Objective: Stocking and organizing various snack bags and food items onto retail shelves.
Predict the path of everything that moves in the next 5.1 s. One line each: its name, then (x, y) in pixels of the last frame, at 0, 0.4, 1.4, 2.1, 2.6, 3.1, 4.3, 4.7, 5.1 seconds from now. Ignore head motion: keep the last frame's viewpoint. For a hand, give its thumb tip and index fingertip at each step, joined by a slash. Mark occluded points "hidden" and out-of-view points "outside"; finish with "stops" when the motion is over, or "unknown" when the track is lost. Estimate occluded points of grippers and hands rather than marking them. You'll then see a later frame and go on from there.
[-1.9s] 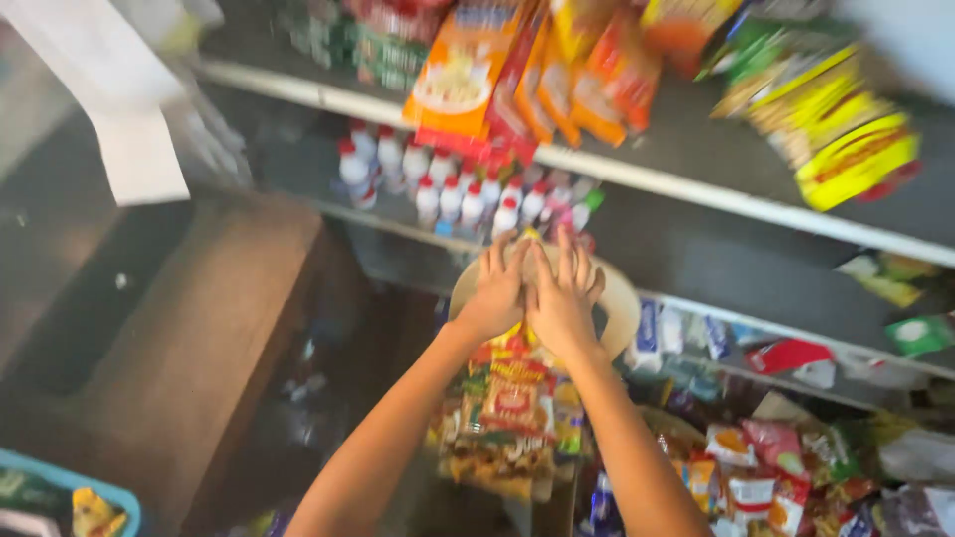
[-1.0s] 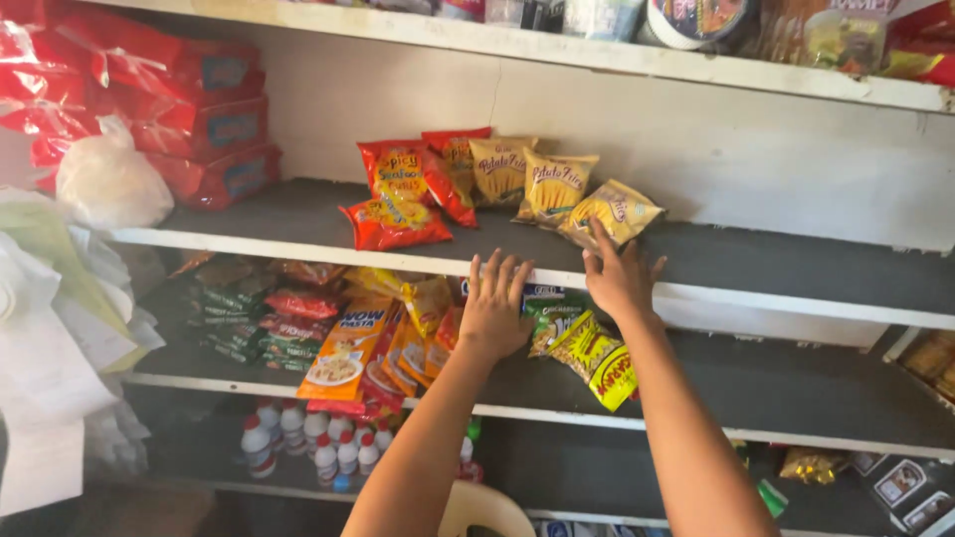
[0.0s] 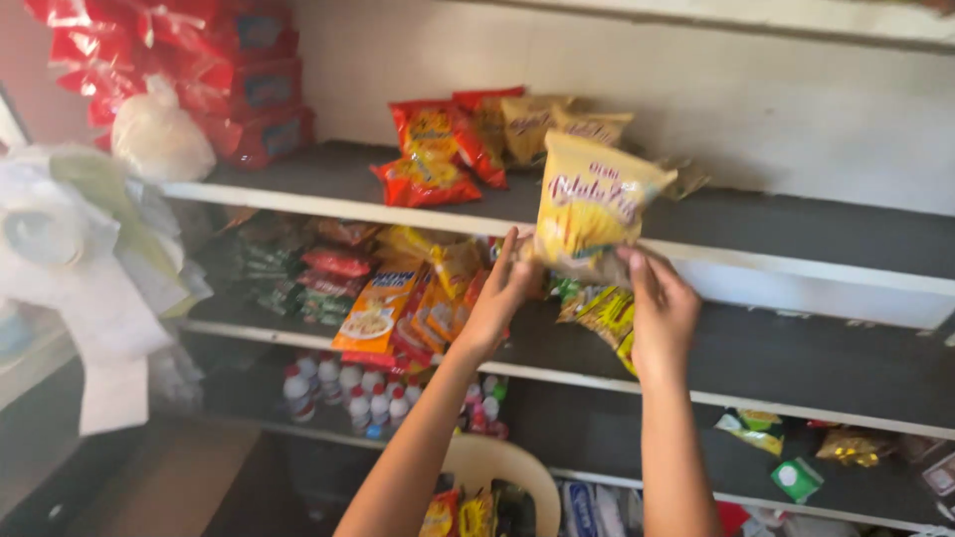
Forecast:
yellow Potato Fries bag: (594, 204) (464, 467) (461, 439) (457, 423) stops
red Spicy Seafood Curls bag: (427, 180) (427, 180) (427, 180) (427, 180) (427, 180) (428, 176) (435, 409) (463, 491) (468, 517)
left hand: (525, 265)/(515, 231) (465, 493)/(458, 473) (446, 481)/(437, 451) (449, 401)/(447, 366) (467, 232)/(470, 189) (441, 222)/(420, 194) (425, 409)/(417, 376) (442, 529)/(435, 496) outside/(446, 529)
right hand: (638, 259)/(629, 247) (485, 505)/(499, 481) (472, 476)/(480, 445) (451, 390)/(453, 359) (491, 225)/(480, 193) (462, 200)/(457, 169) (456, 425)/(469, 397) (476, 510)/(490, 487) (483, 536)/(492, 512)

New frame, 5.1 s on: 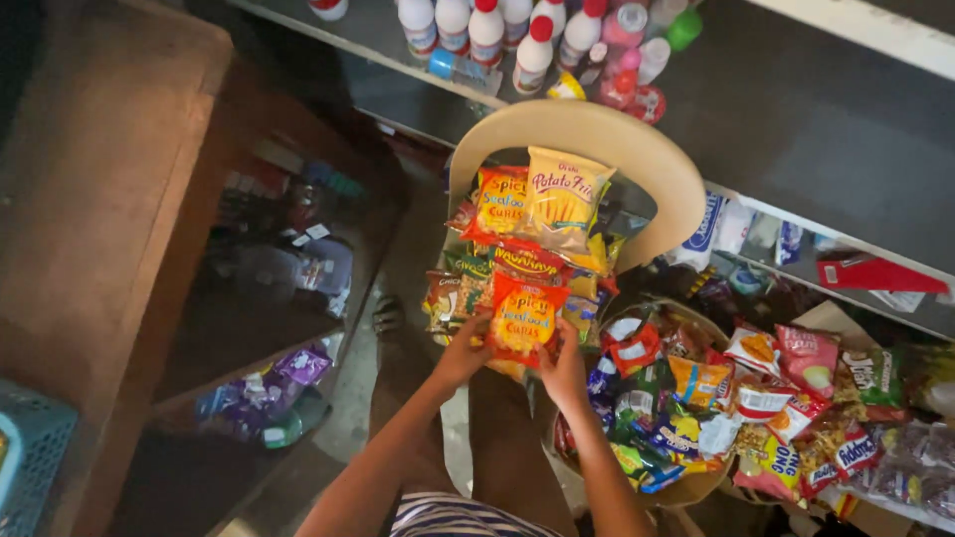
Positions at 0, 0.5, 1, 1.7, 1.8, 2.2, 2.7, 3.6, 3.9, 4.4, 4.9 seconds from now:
red Spicy Seafood Curls bag: (524, 318) (525, 295) (510, 325) (510, 325) (510, 325) (510, 325) (510, 325) (510, 325) (510, 325) (510, 325) hidden
red Spicy Seafood Curls bag: hidden hidden hidden hidden hidden hidden hidden hidden (528, 290) (528, 300) (514, 277)
left hand: (494, 349)/(493, 314) (496, 337)/(509, 298) (521, 293)/(547, 239) unknown
right hand: (538, 343)/(557, 319) (536, 346)/(541, 297) (538, 284)/(564, 238) unknown

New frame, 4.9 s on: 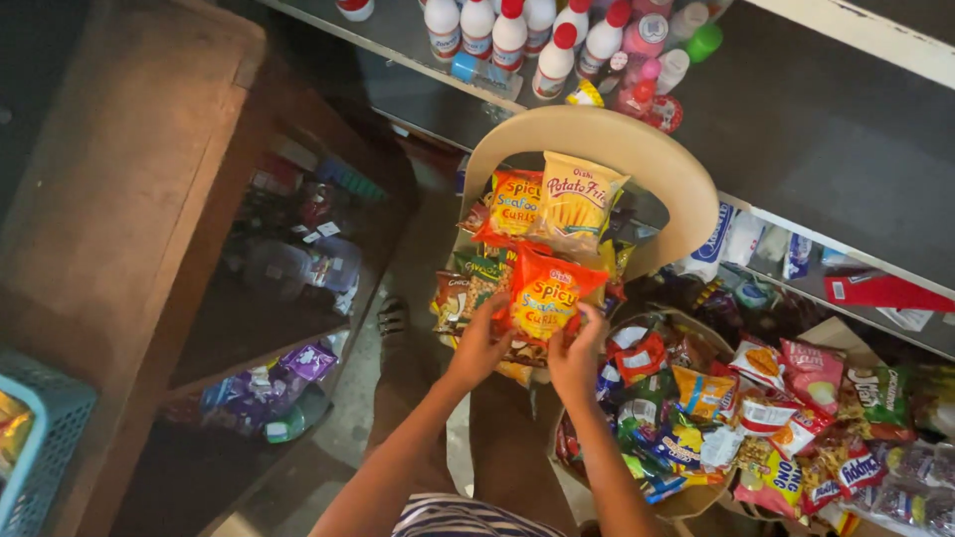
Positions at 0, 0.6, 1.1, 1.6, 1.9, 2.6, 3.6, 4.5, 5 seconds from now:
red Spicy Seafood Curls bag: (548, 297) (544, 289) (552, 305) (546, 371) stops
red Spicy Seafood Curls bag: hidden hidden hidden hidden hidden outside (463, 241) (168, 151) outside
left hand: (514, 332)/(506, 296) (519, 346)/(509, 287) (531, 343)/(513, 277) unknown

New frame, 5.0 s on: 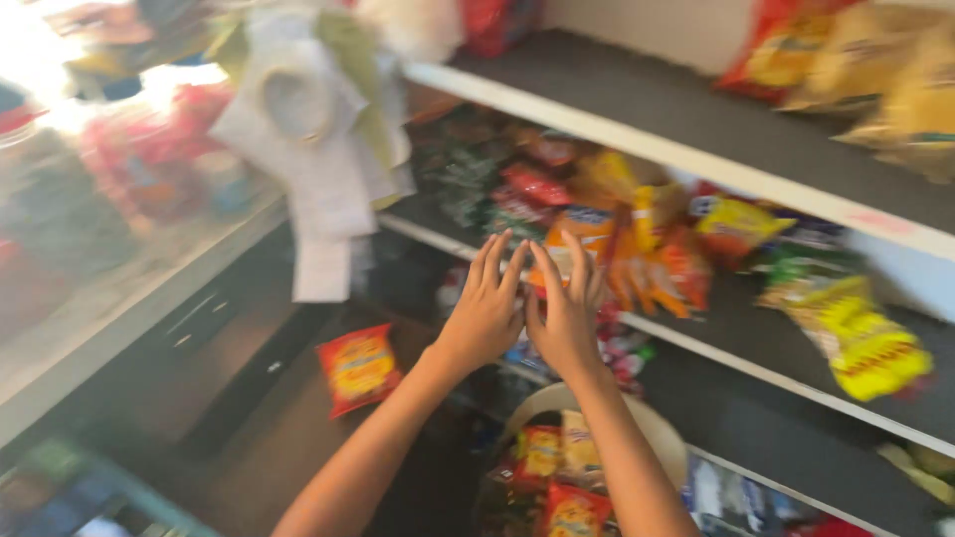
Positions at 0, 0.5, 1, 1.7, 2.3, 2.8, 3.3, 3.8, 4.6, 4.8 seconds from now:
yellow Potato Fries bag: outside outside outside outside outside (499, 391) (299, 424) (291, 423) (337, 463) (337, 463)
yellow Potato Fries bag: (947, 98) (947, 98) (947, 98) (926, 91) (932, 97) stops
left hand: (520, 300)/(523, 244) (845, 217)/(846, 148) (831, 217)/(827, 136) (878, 171)/(802, 72) (911, 235)/(862, 165) (475, 396)/(440, 366) (365, 466)/(343, 427) (370, 436)/(347, 393) (796, 295)/(827, 218) (890, 240)/(934, 146)
right hand: (530, 290)/(533, 244) (896, 230)/outside outside (892, 165)/(927, 119) outside (517, 408)/(520, 351) (359, 423)/(355, 403) (366, 420)/(357, 390) (807, 265)/(856, 216) (910, 219)/outside

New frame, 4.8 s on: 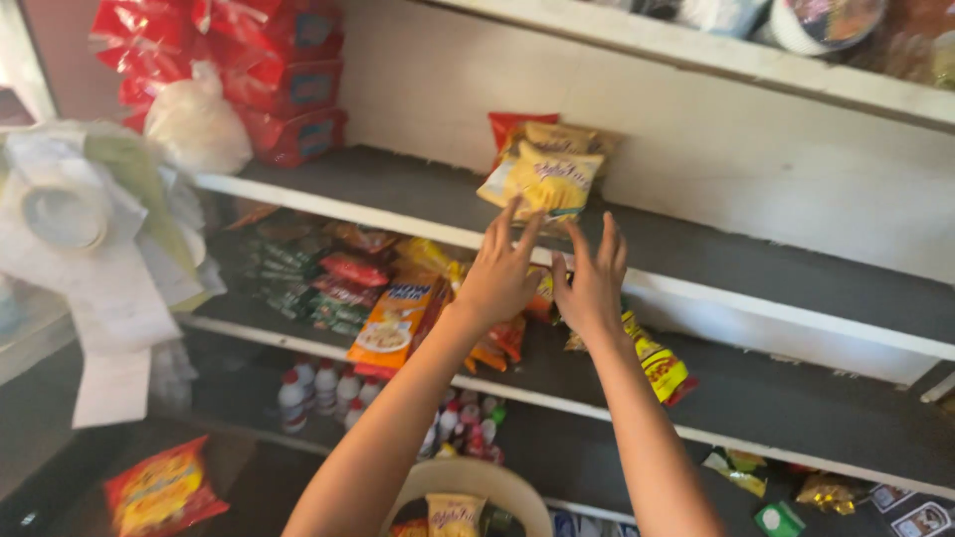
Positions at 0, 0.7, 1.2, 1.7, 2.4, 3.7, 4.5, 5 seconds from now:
yellow Potato Fries bag: (552, 182) (542, 183) (612, 173) (386, 376) (288, 383) (181, 423) stops
yellow Potato Fries bag: (500, 183) (500, 183) (500, 183) (500, 183) (500, 183) (500, 183) (522, 182) (529, 196)
left hand: (539, 272)/(539, 210) (544, 270)/(537, 237) (528, 267)/(508, 222) (357, 399)/(359, 392) (267, 487)/(232, 445) (407, 307)/(398, 249) (515, 235)/(495, 194) (506, 217)/(494, 200)
right hand: (556, 257)/(569, 222) (538, 226)/(529, 213) (590, 218)/(578, 210) (429, 405)/(418, 395) (323, 399)/(316, 391) (423, 302)/(414, 256) (532, 229)/(527, 213) (537, 219)/(575, 165)

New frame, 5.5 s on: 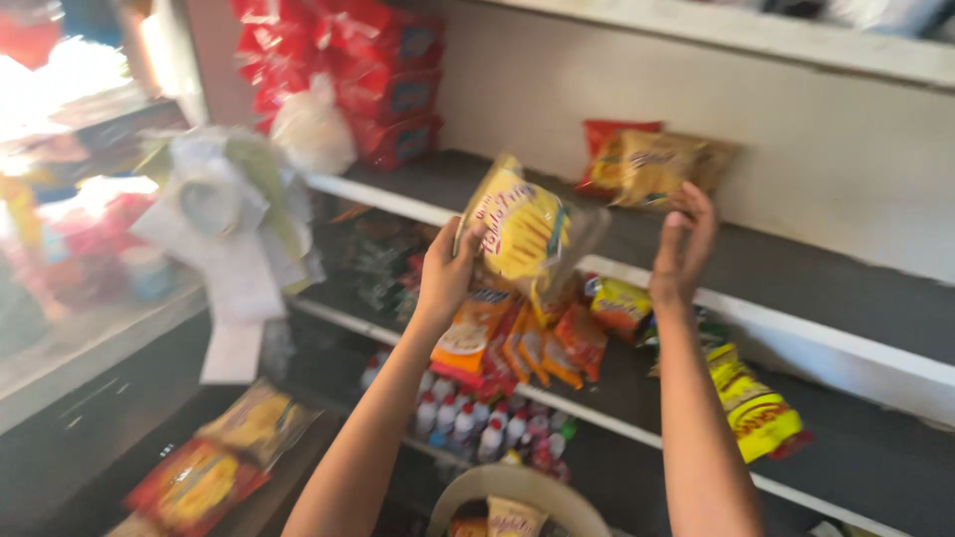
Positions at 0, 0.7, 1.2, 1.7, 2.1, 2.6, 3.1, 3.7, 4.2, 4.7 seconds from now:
yellow Potato Fries bag: (525, 231) (243, 442) (148, 467) (163, 487) stops
yellow Potato Fries bag: (654, 169) (654, 169) (654, 169) (654, 169) (654, 169) (654, 169) (665, 179) (723, 173) (686, 205) (375, 390)
left hand: (480, 225)/(483, 233) (202, 493)/(170, 473) (233, 511)/(181, 471) (315, 413)/(285, 360) (565, 325)/(570, 255) (651, 268)/(614, 236) (644, 254)/(609, 218) (673, 223)/(611, 172) (612, 252)/(608, 241) (357, 461)/(331, 425)
right hand: (659, 216)/(682, 182) (297, 426)/(302, 411) (208, 447)/(220, 429) (304, 380)/(308, 350) (609, 297)/(619, 275) (702, 271)/(716, 256) (660, 224)/(651, 206) (710, 213)/(702, 210) (662, 288)/(704, 248) (424, 413)/(421, 393)

